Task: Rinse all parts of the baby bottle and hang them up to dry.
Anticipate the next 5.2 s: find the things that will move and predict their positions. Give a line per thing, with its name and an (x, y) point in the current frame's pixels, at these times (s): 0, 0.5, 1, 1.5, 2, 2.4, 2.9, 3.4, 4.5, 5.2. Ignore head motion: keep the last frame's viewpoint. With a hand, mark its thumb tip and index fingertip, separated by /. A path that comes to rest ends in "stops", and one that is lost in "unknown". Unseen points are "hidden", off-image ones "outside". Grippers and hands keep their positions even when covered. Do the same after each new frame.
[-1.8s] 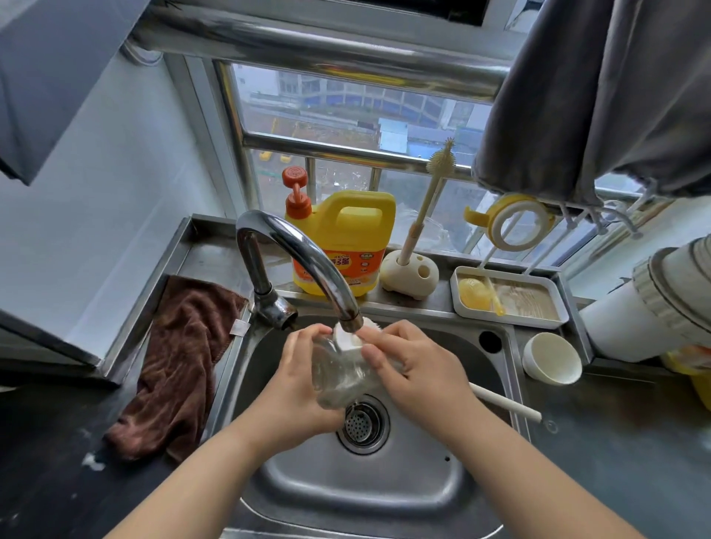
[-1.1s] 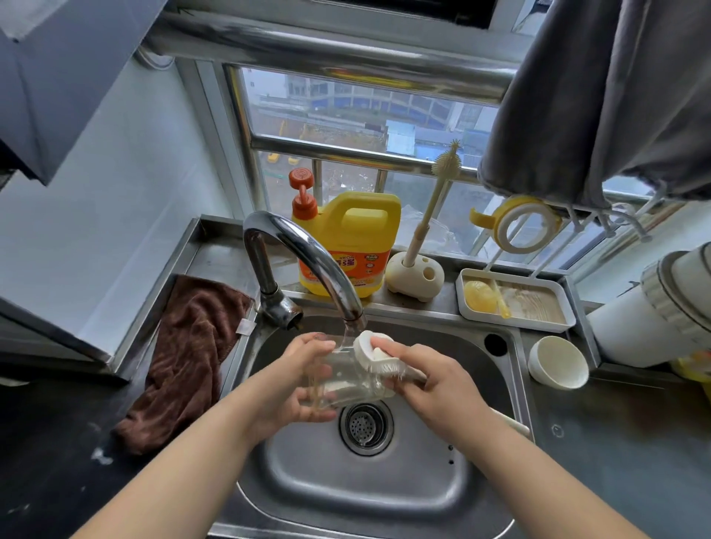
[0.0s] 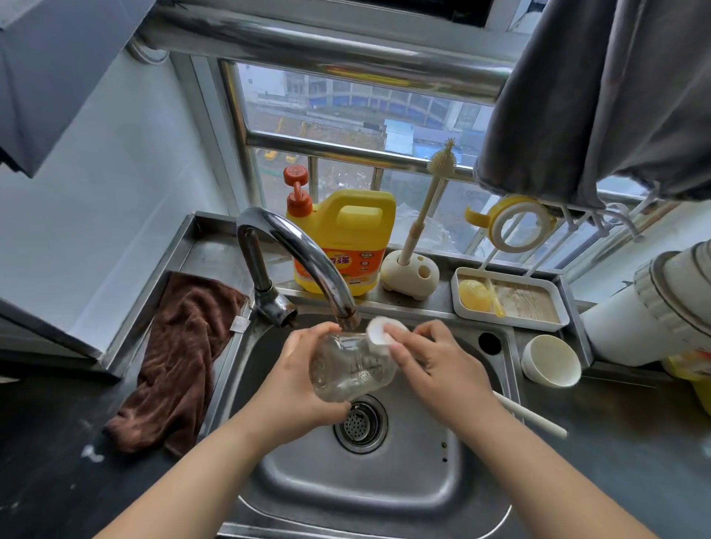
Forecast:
clear baby bottle: (351, 366) (343, 365) (342, 373) (331, 361) (334, 357) (340, 355) (339, 349) (356, 373) (324, 372) (344, 366)
white long-handled bottle brush: (458, 378) (423, 375) (420, 378) (416, 389) (453, 388) (451, 395) (427, 383) (473, 406) (439, 404) (467, 396)
left hand: (351, 407)/(347, 333) (350, 404)/(338, 330) (336, 418)/(336, 335) (347, 373)/(324, 329) (338, 397)/(326, 321) (344, 397)/(327, 322) (342, 390)/(342, 311) (342, 407)/(359, 338) (338, 403)/(318, 342) (345, 408)/(337, 329)
right hand: (390, 344)/(380, 321) (355, 350)/(347, 322) (364, 348)/(363, 317) (353, 369)/(353, 328) (384, 346)/(371, 326) (381, 343)/(372, 319) (354, 333)/(346, 305) (398, 354)/(392, 332) (357, 371)/(359, 341) (391, 352)/(381, 331)

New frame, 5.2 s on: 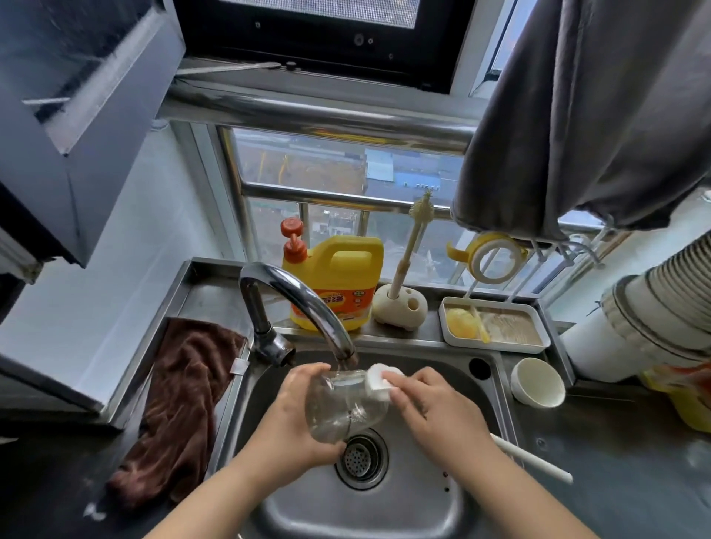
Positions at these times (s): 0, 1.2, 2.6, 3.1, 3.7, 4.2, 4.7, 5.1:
clear baby bottle: (344, 403) (329, 410) (355, 413) (334, 406) (331, 408) (314, 402) (314, 391) (320, 391)
white long-handled bottle brush: (460, 425) (443, 416) (436, 426) (467, 410) (439, 392) (409, 385) (403, 373) (406, 362)
left hand: (348, 445)/(336, 368) (344, 425)/(336, 393) (364, 407)/(361, 381) (348, 444)/(345, 370) (351, 443)/(333, 360) (326, 431)/(319, 356) (322, 434)/(316, 359) (329, 423)/(320, 354)
right hand: (387, 387)/(376, 366) (376, 394)/(362, 362) (370, 414)/(380, 354) (406, 396)/(376, 379) (408, 390)/(408, 387) (391, 387)/(380, 397) (395, 376)/(378, 380) (391, 363)/(377, 368)

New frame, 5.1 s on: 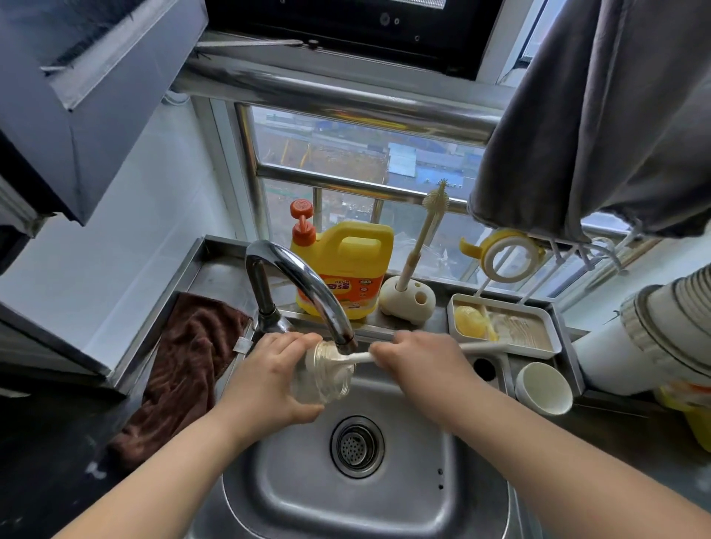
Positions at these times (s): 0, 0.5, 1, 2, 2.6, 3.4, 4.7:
clear baby bottle: (318, 374) (319, 381) (324, 389) (330, 390) (336, 393) (321, 384) (312, 371)
white long-handled bottle brush: (407, 353) (402, 357) (404, 370) (397, 383) (404, 379) (400, 362) (398, 374)
left hand: (324, 407)/(321, 339) (331, 417)/(325, 343) (338, 423)/(333, 354) (340, 426)/(340, 349) (349, 432)/(350, 352) (336, 420)/(330, 346) (316, 417)/(312, 345)
right hand: (392, 354)/(377, 357) (375, 353)/(371, 350) (366, 363)/(381, 361) (376, 378)/(378, 379) (364, 375)/(393, 376) (364, 382)/(393, 369) (366, 365)/(380, 368)

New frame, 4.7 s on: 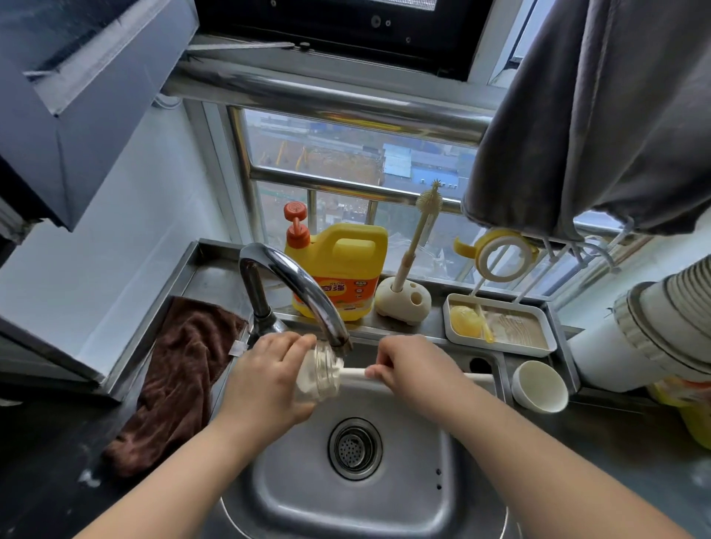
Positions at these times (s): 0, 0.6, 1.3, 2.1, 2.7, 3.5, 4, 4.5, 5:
clear baby bottle: (308, 373) (309, 377) (318, 389) (323, 385) (323, 386) (318, 383) (311, 384) (311, 378) (306, 376)
white long-handled bottle brush: (394, 376) (393, 388) (382, 392) (397, 393) (391, 399) (401, 370) (383, 389) (387, 372) (380, 392)
left hand: (313, 420)/(308, 348) (311, 443)/(316, 352) (329, 381)/(336, 340) (331, 421)/(333, 359) (334, 425)/(335, 344) (329, 417)/(324, 342) (322, 423)/(320, 346) (322, 417)/(318, 334) (315, 374)/(301, 315)
right hand: (362, 366)/(376, 369) (365, 379)/(381, 387) (355, 380)/(370, 394) (367, 382)/(382, 384) (361, 395)/(378, 397) (370, 358)/(383, 357) (351, 380)/(365, 379) (356, 359)/(372, 358) (354, 380)/(370, 390)

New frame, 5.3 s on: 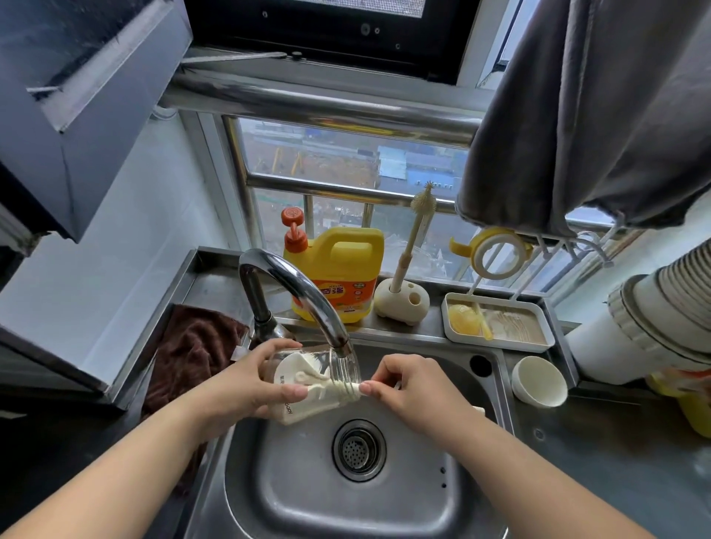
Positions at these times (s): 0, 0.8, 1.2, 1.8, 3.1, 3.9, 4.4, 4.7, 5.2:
clear baby bottle: (312, 382) (318, 382) (313, 384) (314, 380) (277, 391) (282, 404) (321, 374) (321, 375) (312, 382)
white long-handled bottle brush: (380, 391) (405, 383) (384, 376) (390, 374) (419, 416) (424, 427) (389, 385) (382, 364) (395, 359)
left hand: (312, 407)/(311, 349) (321, 425)/(314, 349) (317, 420)/(307, 345) (318, 418)/(307, 346) (276, 437)/(281, 342) (279, 440)/(274, 370) (327, 413)/(315, 342) (324, 412)/(314, 341) (316, 415)/(312, 347)
right hand: (356, 385)/(372, 391) (375, 370)/(388, 372) (357, 365)/(368, 364) (382, 371)/(375, 373) (410, 412)/(413, 421) (414, 422)/(421, 432) (369, 381)/(373, 383) (365, 360)/(365, 364) (381, 363)/(382, 362)

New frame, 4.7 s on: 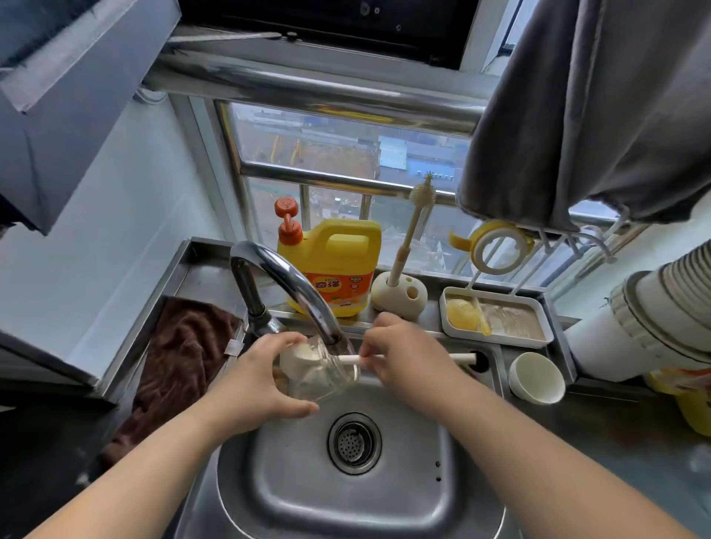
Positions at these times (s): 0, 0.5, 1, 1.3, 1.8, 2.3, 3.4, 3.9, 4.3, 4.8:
clear baby bottle: (314, 371) (306, 378) (316, 377) (315, 388) (320, 378) (310, 376) (330, 373) (318, 375) (294, 371) (275, 386)
white long-handled bottle brush: (378, 360) (391, 355) (374, 391) (374, 397) (398, 385) (394, 393) (383, 394) (408, 393) (379, 386) (376, 391)
left hand: (317, 409)/(308, 336) (309, 412)/(306, 342) (326, 417)/(317, 332) (322, 392)/(318, 340) (321, 416)/(316, 345) (316, 408)/(307, 340) (329, 398)/(315, 326) (316, 400)/(306, 326) (281, 391)/(277, 332) (255, 407)/(275, 359)
right hand: (359, 356)/(360, 360) (376, 359)/(377, 358) (357, 378)/(359, 387) (365, 390)/(365, 399) (377, 375)/(379, 378) (378, 383)/(377, 387) (377, 391)/(378, 393) (398, 385)/(401, 388) (365, 376)/(366, 376) (361, 384)/(359, 383)

